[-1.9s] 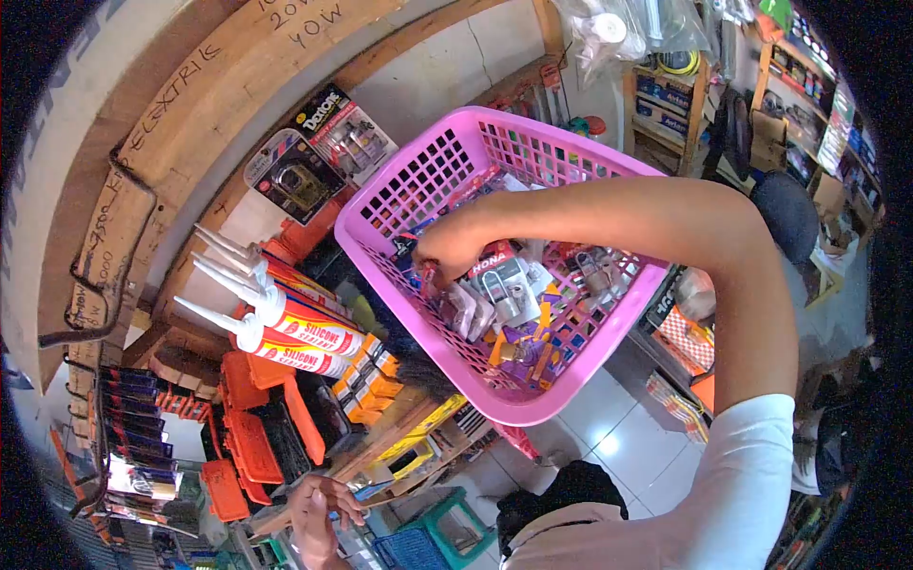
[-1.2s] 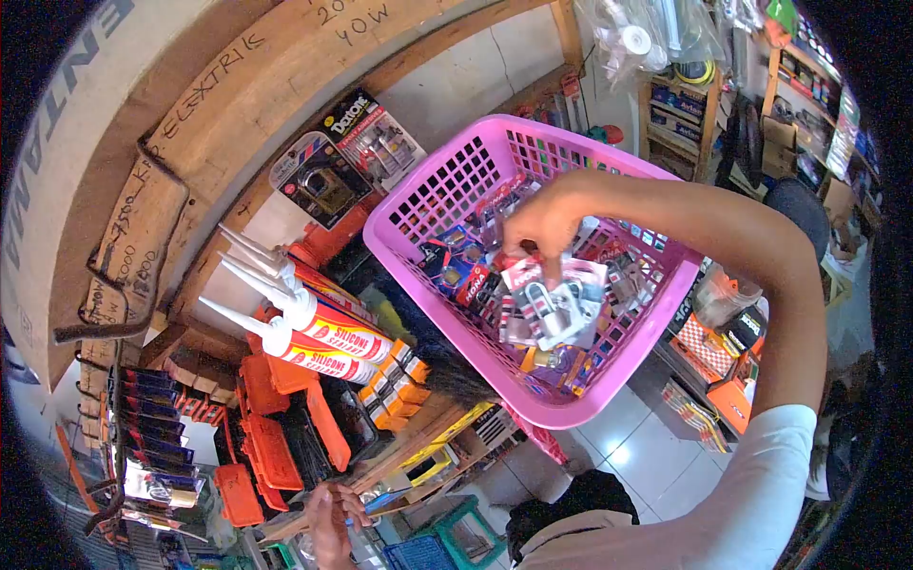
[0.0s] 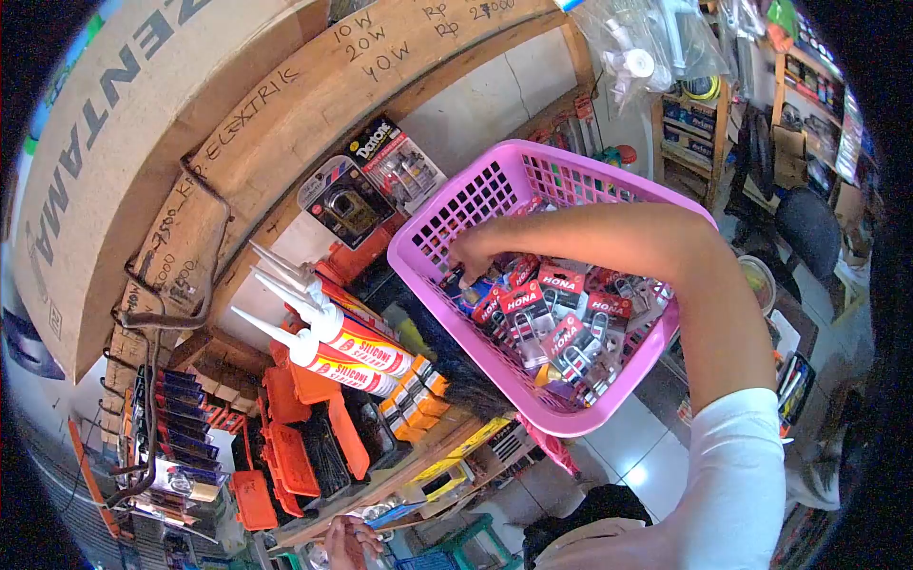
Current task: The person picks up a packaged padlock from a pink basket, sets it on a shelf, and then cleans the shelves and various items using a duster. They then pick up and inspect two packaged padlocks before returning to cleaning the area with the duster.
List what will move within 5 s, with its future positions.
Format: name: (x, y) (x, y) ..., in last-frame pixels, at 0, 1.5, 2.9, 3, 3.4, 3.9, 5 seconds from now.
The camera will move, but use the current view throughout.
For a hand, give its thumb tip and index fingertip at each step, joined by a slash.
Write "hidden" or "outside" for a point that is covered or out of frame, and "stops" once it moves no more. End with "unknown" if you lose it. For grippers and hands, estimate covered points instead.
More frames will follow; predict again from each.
black feather duster with pink handle: (474, 385) (474, 385) (479, 407) (467, 439) (480, 508) outside outside
brass padlock in dark blue pack: (466, 285) (471, 222) (500, 556) (489, 562) outside hidden hidden
left hand: (335, 520)/(353, 522) (363, 514)/(388, 516) (459, 552)/(512, 538) (448, 559)/(500, 546) outside/(418, 552) outside outside
right hand: (468, 295)/(458, 269) (467, 203)/(468, 196) (533, 423)/(504, 428) (527, 457)/(511, 458) outside/(553, 563) outside outside

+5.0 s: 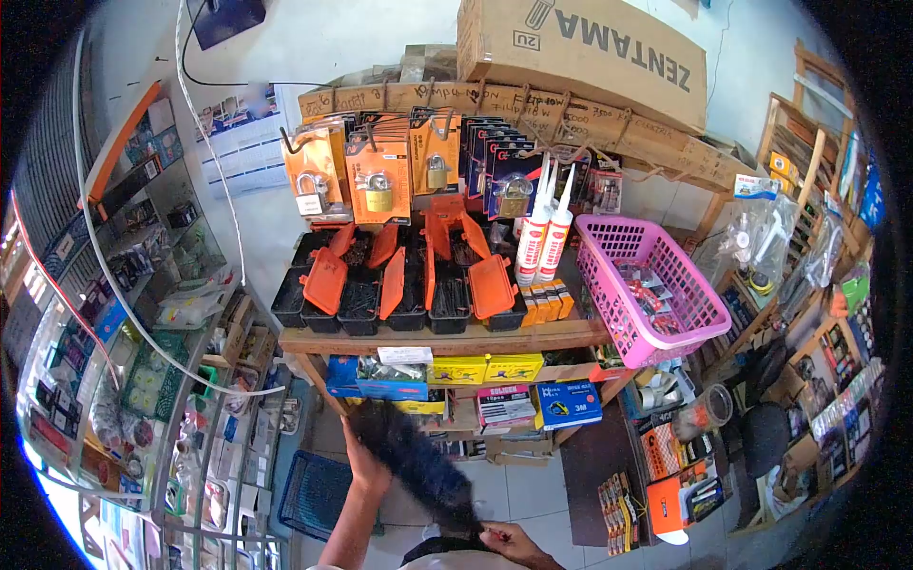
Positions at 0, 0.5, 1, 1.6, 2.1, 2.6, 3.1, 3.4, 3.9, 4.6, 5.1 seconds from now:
black feather duster with pink handle: (421, 473) (411, 478) (406, 480) (384, 506) (371, 493) (378, 487) (363, 488) (392, 468) (591, 350) (578, 311) (578, 311)
brass padlock in dark blue pack: hidden hidden hidden hidden hidden hidden (328, 431) (356, 426) (405, 413) (499, 390) (619, 273)
left hand: (344, 418)/(381, 404) (352, 418)/(383, 407) (345, 430)/(375, 423) (332, 437)/(355, 425) (294, 431)/(326, 410) (312, 416)/(340, 399) (303, 425)/(324, 410) (321, 423)/(339, 409) (388, 407)/(391, 399) (476, 383)/(478, 377) (593, 272)/(584, 265)
right hand: (483, 533)/(476, 526) (484, 532)/(478, 528) (473, 534)/(467, 538) (456, 554)/(447, 552) (441, 546)/(440, 544) (442, 544)/(441, 537) (431, 539)/(432, 541) (446, 534)/(444, 537) (586, 427)/(580, 417) (577, 389)/(563, 387) (594, 301)/(583, 288)

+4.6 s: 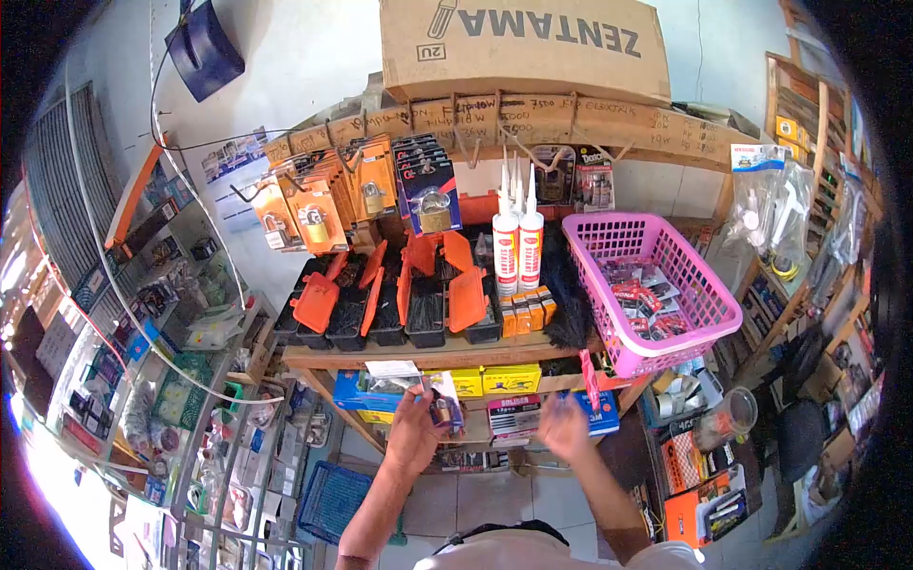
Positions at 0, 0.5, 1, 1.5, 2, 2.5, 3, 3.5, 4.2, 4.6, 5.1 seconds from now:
brass padlock in dark blue pack: (442, 403) (506, 281) (525, 231) (474, 175) (471, 198) (462, 151) stops
brass padlock in dark blue pack: hidden hidden hidden hidden hidden hidden hidden hidden hidden (596, 261) (630, 259)
left hand: (430, 395)/(431, 390) (489, 282)/(486, 275) (519, 233)/(471, 171) (439, 206)/(402, 170) (442, 202)/(408, 153) (437, 204)/(398, 157) (451, 213)/(411, 161) (485, 276)/(430, 210) (433, 368)/(371, 318) (499, 377)/(470, 320) (593, 366)/(576, 327)
right hand: (571, 401)/(554, 399) (511, 312)/(505, 298) (550, 245)/(543, 249) (498, 183)/(487, 206) (487, 199)/(479, 220) (466, 160)/(474, 160) (585, 285)/(599, 281) (614, 261)/(625, 256) (583, 268)/(591, 258) (589, 253)/(596, 241) (636, 245)/(632, 234)

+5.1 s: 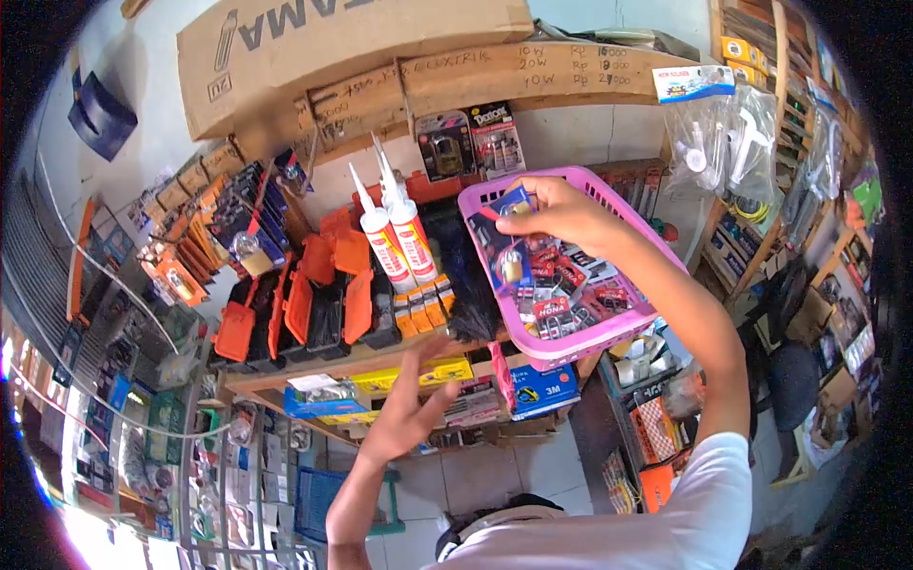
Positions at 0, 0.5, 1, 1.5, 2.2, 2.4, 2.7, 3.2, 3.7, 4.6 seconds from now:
black feather duster with pink handle: (475, 305) (475, 305) (475, 305) (475, 302) (383, 439) (371, 442) (357, 448) (333, 450) (337, 430) (306, 456)
brass padlock in dark blue pack: (501, 248) (461, 373) (355, 413) (377, 419) hidden hidden hidden hidden (286, 406) (298, 395)
brass padlock in dark blue pack: (519, 204) (545, 235) (489, 260) hidden hidden hidden hidden hidden hidden hidden
left hand: (461, 387)/(440, 341) (453, 342)/(489, 353) (320, 382)/(372, 391) (346, 386)/(388, 407) (305, 395)/(338, 375) (310, 393)/(331, 373) (268, 391)/(298, 371) (255, 402)/(280, 388) (267, 397)/(279, 385) (268, 404)/(296, 382)
right hand: (502, 230)/(503, 213) (535, 252)/(542, 237) (579, 379)/(553, 350) (505, 368)/(483, 366) (455, 516)/(455, 499) (446, 518)/(446, 502) (441, 519)/(441, 509) (429, 511)/(428, 499) (437, 512)/(430, 498) (428, 513)/(426, 499)

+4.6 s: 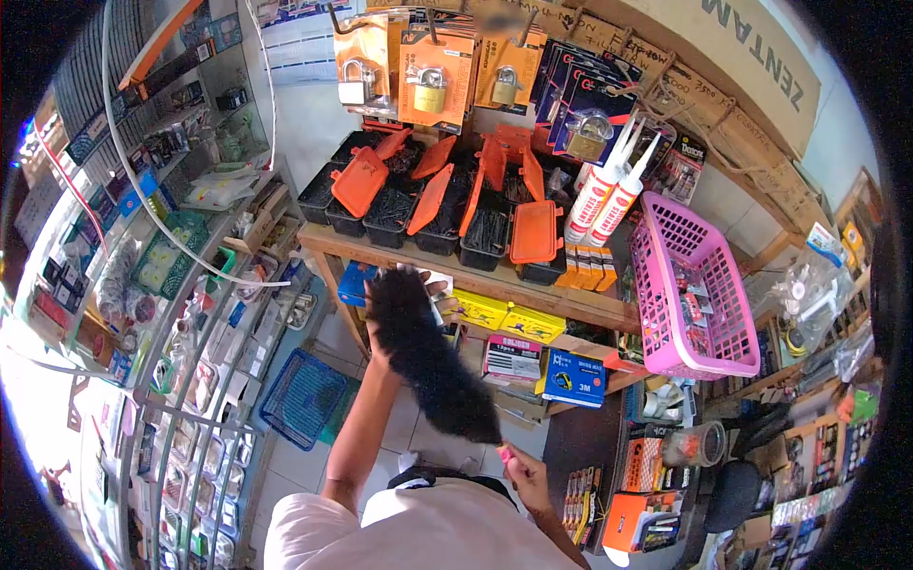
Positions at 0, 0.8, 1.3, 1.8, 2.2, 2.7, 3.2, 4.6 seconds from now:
black feather duster with pink handle: (437, 368) (449, 366) (627, 308) (612, 290) stops
brass padlock in dark blue pack: (435, 289) (440, 307) (442, 317) (502, 331) (621, 269) (669, 141) (616, 100) (604, 87)
left hand: (393, 285)/(434, 273) (378, 282)/(415, 264) (428, 304)/(440, 305) (495, 314)/(505, 309) (619, 267)/(629, 242) (629, 123)/(645, 78) (597, 110)/(599, 61) (663, 167)/(663, 88)
right hand: (504, 463)/(499, 447) (510, 463)/(504, 447) (626, 396)/(616, 381) (608, 372)/(646, 343) (617, 295)/(608, 283) (697, 164)/(669, 186) (623, 120)/(609, 143) (635, 280)/(644, 269)

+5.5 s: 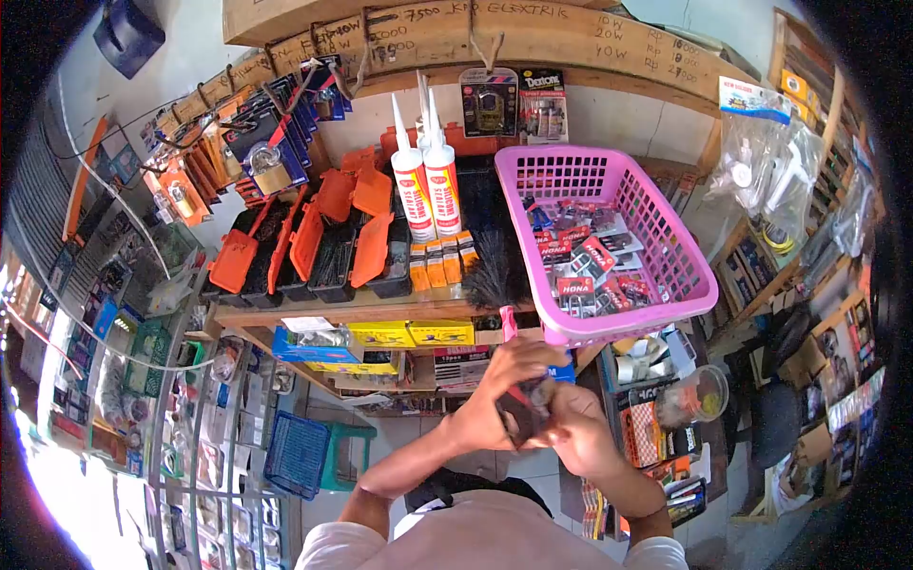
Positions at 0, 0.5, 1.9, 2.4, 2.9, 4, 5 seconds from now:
black feather duster with pink handle: (494, 268) (495, 268) (281, 401) (297, 389) (315, 368) (291, 343) (418, 337)
brass padlock in dark blue pack: (524, 409) (386, 385) (197, 336) (205, 321) (212, 298) hidden (208, 347)
left hand: (555, 438)/(554, 364) (355, 379)/(390, 348) (185, 347)/(201, 325) (191, 327)/(206, 305) (201, 311)/(222, 282) (212, 301)/(225, 275) (189, 331)/(205, 327)
right hand: (556, 403)/(551, 413) (522, 344)/(499, 344) (324, 478)/(319, 461) (324, 478)/(326, 465) (350, 468)/(352, 454) (325, 452)/(322, 428) (366, 456)/(370, 432)

